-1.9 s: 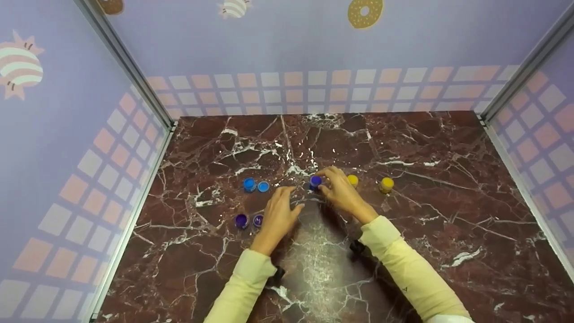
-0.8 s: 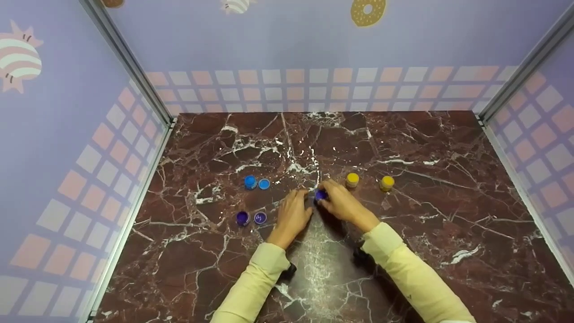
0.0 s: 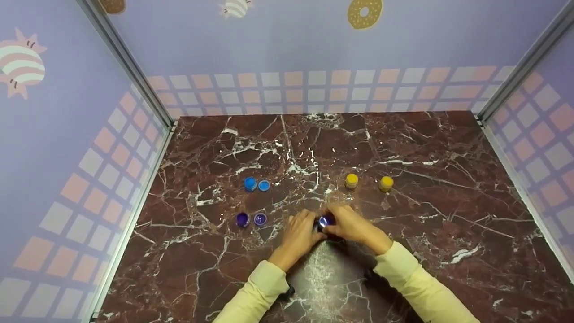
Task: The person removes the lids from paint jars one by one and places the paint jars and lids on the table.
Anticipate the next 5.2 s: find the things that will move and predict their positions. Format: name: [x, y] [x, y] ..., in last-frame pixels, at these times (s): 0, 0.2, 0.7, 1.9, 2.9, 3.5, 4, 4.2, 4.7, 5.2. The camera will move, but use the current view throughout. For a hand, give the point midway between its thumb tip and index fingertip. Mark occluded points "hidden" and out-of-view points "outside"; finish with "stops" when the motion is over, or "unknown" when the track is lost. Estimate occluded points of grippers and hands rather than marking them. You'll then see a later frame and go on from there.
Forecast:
dark blue paint jar: [322, 224] [323, 230] [325, 243] [319, 247] [322, 248] [320, 246] [320, 246] [320, 246] [320, 246] hidden
dark blue jar lid: [324, 221] [324, 228] [327, 241] [321, 246] [323, 245] [323, 242] [322, 244] [321, 243] [320, 244] hidden
left hand: [319, 223] [321, 227] [322, 240] [320, 244] [321, 244] [319, 246] [318, 245] [318, 244] [318, 243] [323, 244]
right hand: [320, 218] [321, 226] [322, 239] [317, 244] [321, 234] [317, 235] [317, 240] [317, 240] [317, 243] [318, 248]

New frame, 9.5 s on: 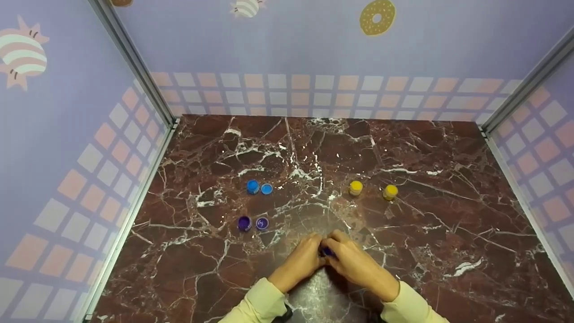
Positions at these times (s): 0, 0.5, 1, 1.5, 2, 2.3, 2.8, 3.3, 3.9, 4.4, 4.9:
right hand: [321, 249] [324, 253] [324, 247] [328, 236] [322, 245] [322, 246] [322, 247] [323, 252] [321, 251] [323, 238] [322, 244]

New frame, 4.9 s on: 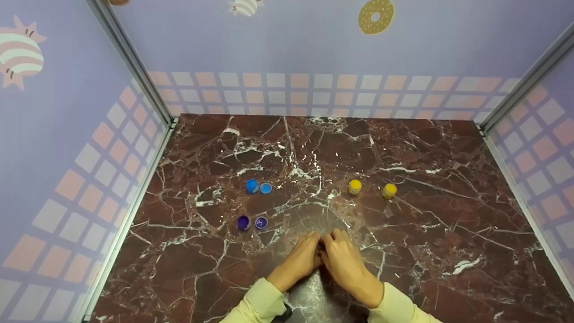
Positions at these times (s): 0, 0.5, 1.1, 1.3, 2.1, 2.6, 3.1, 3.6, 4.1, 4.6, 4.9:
dark blue jar lid: hidden hidden hidden hidden [328, 251] [326, 248] [326, 247] [324, 248] [325, 252] [335, 245] [343, 246]
right hand: [321, 243] [321, 244] [322, 247] [321, 251] [321, 247] [327, 233] [323, 244] [322, 246] [323, 248] [328, 244] [336, 243]

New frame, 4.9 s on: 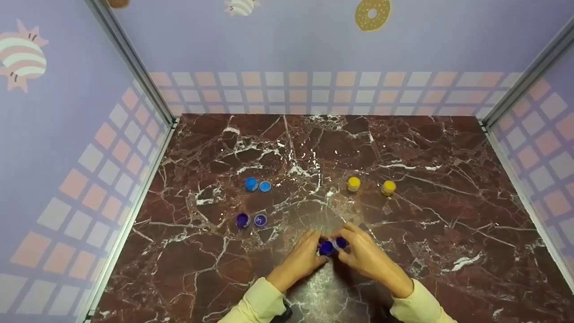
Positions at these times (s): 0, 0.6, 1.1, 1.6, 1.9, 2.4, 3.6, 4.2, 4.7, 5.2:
dark blue paint jar: [326, 248] [323, 241] [317, 227] [307, 211] [300, 202] [294, 188] [292, 182] stops
dark blue jar lid: [341, 242] [348, 239] [348, 238] [348, 239] [345, 239] [345, 239] [335, 204] [318, 181] [316, 182] [308, 184]
left hand: [323, 245] [322, 239] [316, 224] [307, 208] [300, 199] [293, 186] [288, 180] stops
right hand: [333, 240] [341, 238] [339, 237] [340, 237] [338, 237] [338, 237] [329, 202] [317, 178] [312, 179] [303, 182]

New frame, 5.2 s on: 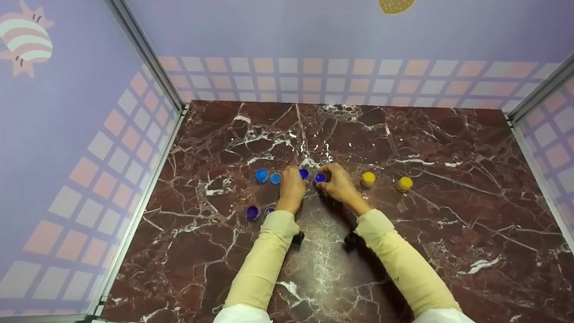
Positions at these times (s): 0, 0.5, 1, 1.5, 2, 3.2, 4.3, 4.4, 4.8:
yellow paint jar: [368, 179] [368, 179] [368, 179] [368, 179] hidden [368, 178] [371, 195] [371, 199] [366, 212]
right hand: [316, 175] [312, 176] [312, 176] [312, 172] [340, 164] [360, 171] [361, 190] [360, 194] [354, 209]

